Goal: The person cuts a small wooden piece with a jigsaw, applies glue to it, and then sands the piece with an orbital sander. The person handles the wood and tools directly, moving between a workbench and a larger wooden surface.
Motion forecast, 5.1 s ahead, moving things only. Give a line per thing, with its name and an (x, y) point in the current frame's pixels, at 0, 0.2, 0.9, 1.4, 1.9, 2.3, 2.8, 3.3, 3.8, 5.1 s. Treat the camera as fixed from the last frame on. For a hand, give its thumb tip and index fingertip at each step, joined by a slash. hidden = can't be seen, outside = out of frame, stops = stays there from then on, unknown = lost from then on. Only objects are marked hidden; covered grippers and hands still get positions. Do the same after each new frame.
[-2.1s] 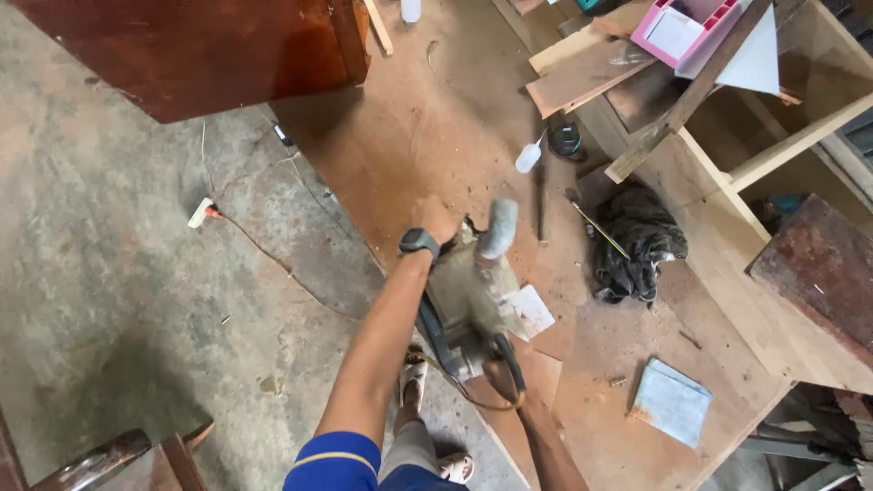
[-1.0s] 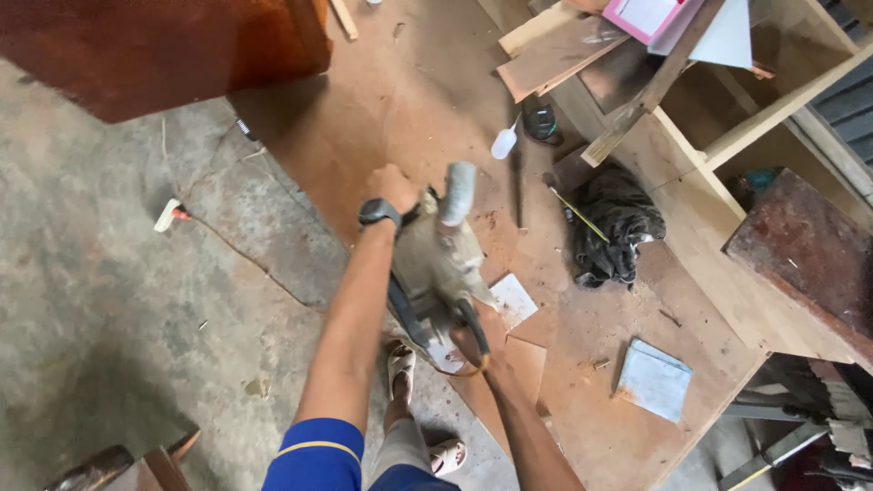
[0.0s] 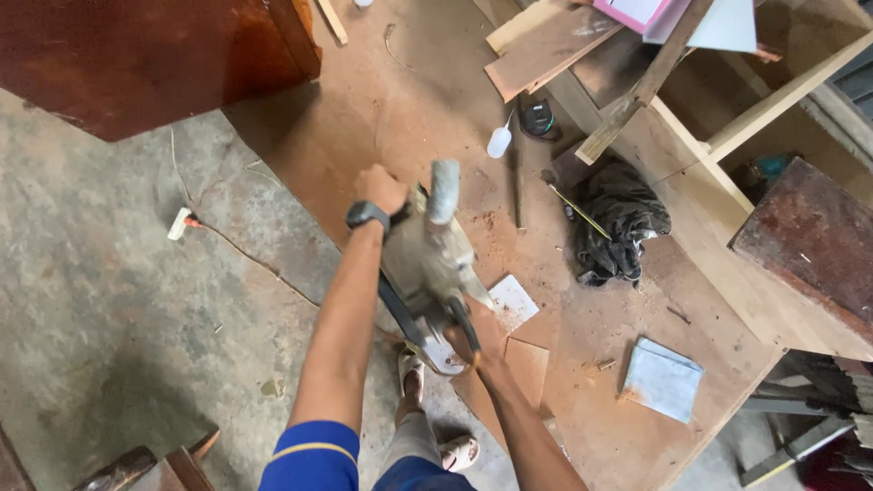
grey electric belt sander: (426, 262) (419, 250) (443, 284) (433, 274) (550, 371) (637, 372) (631, 365) (635, 364) (636, 361) (626, 364)
left hand: (403, 185)/(397, 186) (393, 176)/(391, 177) (421, 202)/(415, 203) (407, 197)/(403, 195) (511, 275)/(505, 297) (595, 274)/(580, 293) (461, 273)/(451, 285) (429, 278)/(417, 268) (423, 267)/(438, 259) (426, 279)/(440, 271)
right hand: (446, 321)/(447, 313) (443, 315)/(441, 309) (470, 329)/(467, 325) (458, 335)/(459, 330) (588, 448)/(587, 405) (645, 447)/(656, 417) (607, 433)/(641, 426) (615, 431)/(650, 428) (618, 433)/(648, 421) (594, 433)/(629, 417)

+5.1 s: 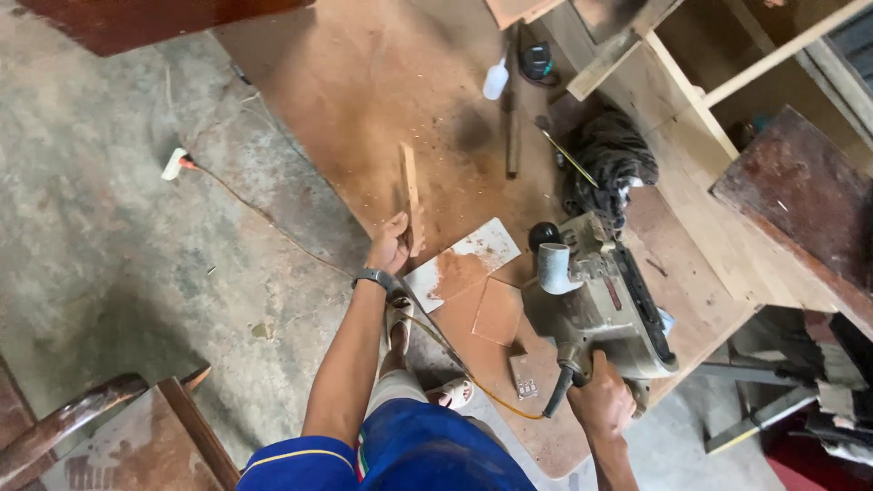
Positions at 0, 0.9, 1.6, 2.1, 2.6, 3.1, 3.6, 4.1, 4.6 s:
grey electric belt sander: (597, 307) (594, 307) (561, 236) stops
small mitred wooden strip: (412, 199) (411, 204) (378, 237) (362, 198) (343, 128) (356, 101) (361, 79) (344, 77) (302, 80)
left hand: (410, 216)/(424, 210) (408, 213)/(420, 213) (372, 243)/(381, 258) (354, 217)/(368, 208) (338, 144)/(355, 136) (349, 118)/(361, 102) (353, 100)/(366, 83) (335, 98)/(347, 82) (295, 101)/(301, 87)
right hand: (561, 369)/(595, 357) (564, 392)/(575, 373) (493, 366)/(500, 338) (451, 268)/(468, 272) (349, 117)/(354, 116) (369, 82)/(371, 83) (367, 58)/(367, 65) (461, 124)/(487, 134) (483, 106)/(511, 103)

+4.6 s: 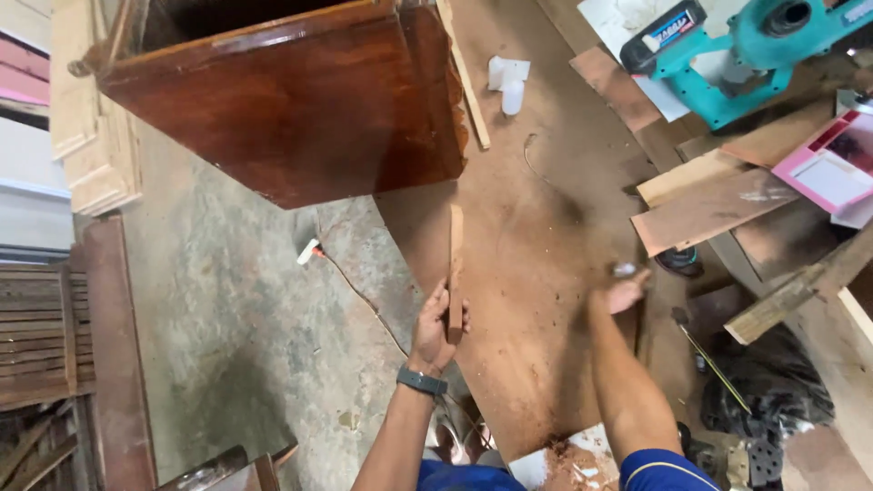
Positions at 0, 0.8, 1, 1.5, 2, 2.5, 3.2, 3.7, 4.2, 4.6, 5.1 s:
small mitred wooden strip: (456, 273) (466, 257) (466, 260) (471, 263) (476, 270) (476, 272) (481, 271) (482, 272) (470, 264) (479, 268) (482, 277)
small white glue bottle with nozzle: (623, 270) (514, 312) (516, 313) (525, 313) (534, 310) (535, 307) (537, 296) (539, 293) (559, 300) (550, 304) (565, 313)
left hand: (447, 292)/(452, 274) (455, 275)/(462, 257) (455, 280)/(460, 260) (460, 282)/(465, 262) (466, 286)/(471, 267) (469, 288)/(473, 269) (471, 287)/(477, 268) (472, 286)/(478, 268) (479, 290)/(470, 266) (487, 298)/(475, 266) (489, 307)/(480, 276)
right hand: (614, 268)/(647, 271) (516, 295)/(530, 294) (515, 297)/(531, 296) (520, 295)/(537, 295) (521, 294)/(539, 293) (522, 294)/(540, 293) (523, 285)/(543, 283) (524, 283)/(545, 281) (567, 291)/(566, 290) (549, 301)/(564, 293) (547, 314)/(579, 305)

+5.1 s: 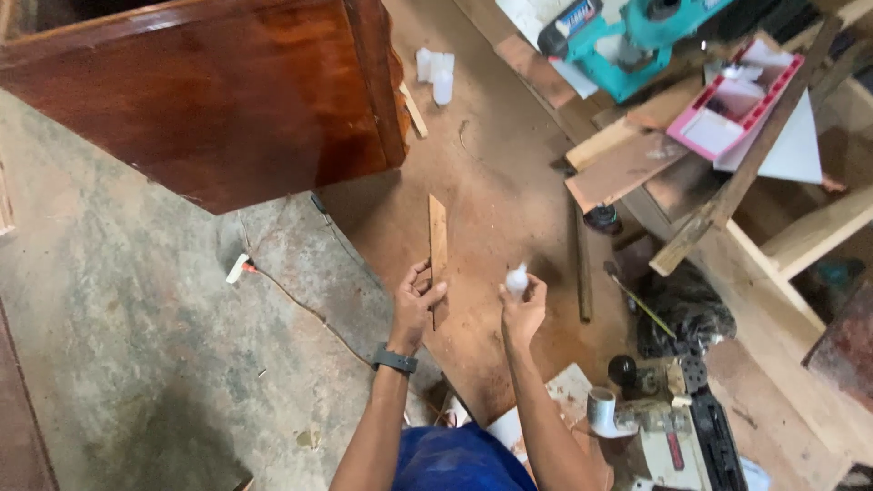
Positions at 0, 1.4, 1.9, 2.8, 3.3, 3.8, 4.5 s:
grey electric belt sander: (674, 428) (674, 428) (674, 428) (674, 428) (674, 428) (669, 457) (666, 458)
small mitred wooden strip: (438, 259) (408, 267) (403, 279) (498, 374) (511, 385) (521, 359) (521, 359)
small white glue bottle with nozzle: (517, 282) (544, 311) (544, 311) (544, 311) (544, 311) (544, 286) (551, 252)
left hand: (450, 285)/(437, 258) (434, 301)/(430, 272) (435, 302)/(429, 276) (486, 341)/(462, 347) (496, 356)/(479, 371) (543, 293)/(531, 290) (617, 356)/(620, 364)
right hand: (500, 288)/(527, 275) (448, 241)/(455, 233) (445, 246)/(456, 242) outside outside outside outside

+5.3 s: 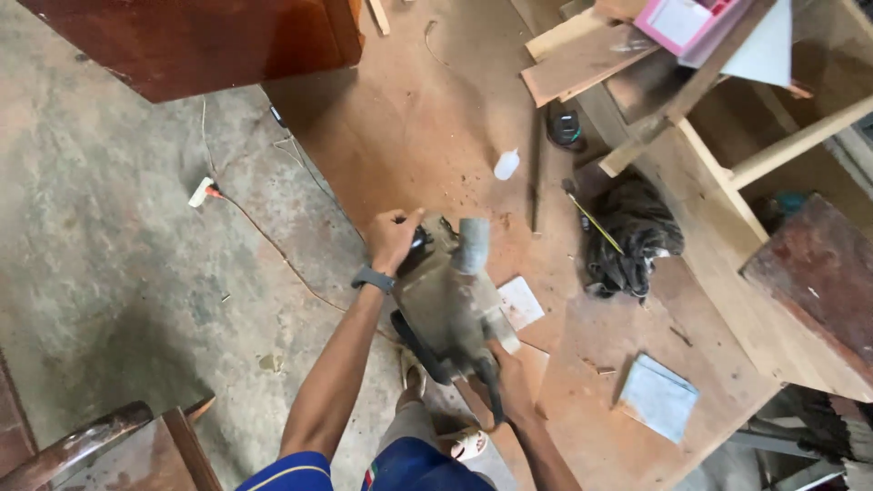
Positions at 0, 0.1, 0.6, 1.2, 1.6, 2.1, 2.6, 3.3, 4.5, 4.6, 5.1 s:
grey electric belt sander: (450, 303) (440, 292) (423, 274) (459, 313) (437, 272) (443, 281) (436, 258) (453, 309) (438, 269) (431, 255) (454, 302)
left hand: (423, 208)/(408, 238) (414, 204)/(393, 227) (399, 194)/(398, 194) (433, 227)/(435, 242) (417, 183)/(414, 189) (414, 196)/(419, 207) (411, 179)/(412, 186) (435, 224)/(434, 232) (416, 187)/(414, 190) (410, 176)/(411, 181) (440, 220)/(433, 225)
right hand: (474, 373)/(474, 348) (472, 345)/(461, 331) (468, 326)/(456, 311) (471, 371)/(476, 366) (454, 333)/(457, 321) (454, 339)/(458, 332) (445, 314)/(450, 314) (462, 369)/(466, 366) (447, 327)/(453, 324) (439, 311)/(446, 308) (464, 367)/(470, 362)

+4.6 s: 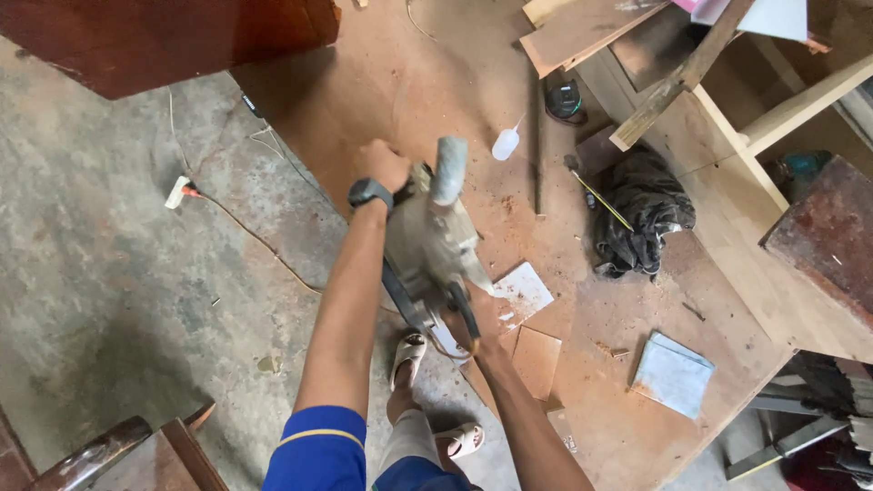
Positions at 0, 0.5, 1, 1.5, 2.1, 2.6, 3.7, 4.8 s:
grey electric belt sander: (431, 245) (460, 298) (414, 235) (453, 291) (614, 339) (603, 332) (603, 379) (479, 418)
small mitred wooden strip: hidden hidden hidden hidden (437, 259) (433, 256) (392, 327) (118, 381)
left hand: (402, 162)/(404, 167) (438, 208)/(431, 213) (380, 154)/(384, 158) (421, 195)/(419, 201) (572, 249)/(562, 266) (425, 278)/(457, 261) (384, 286)/(410, 298) (61, 356)/(88, 359)
right hand: (444, 304)/(451, 300) (474, 359)/(480, 353) (431, 297)/(431, 277) (466, 346)/(474, 338) (622, 401)/(636, 395) (598, 407)/(607, 400) (547, 411)/(587, 389) (172, 414)/(168, 403)

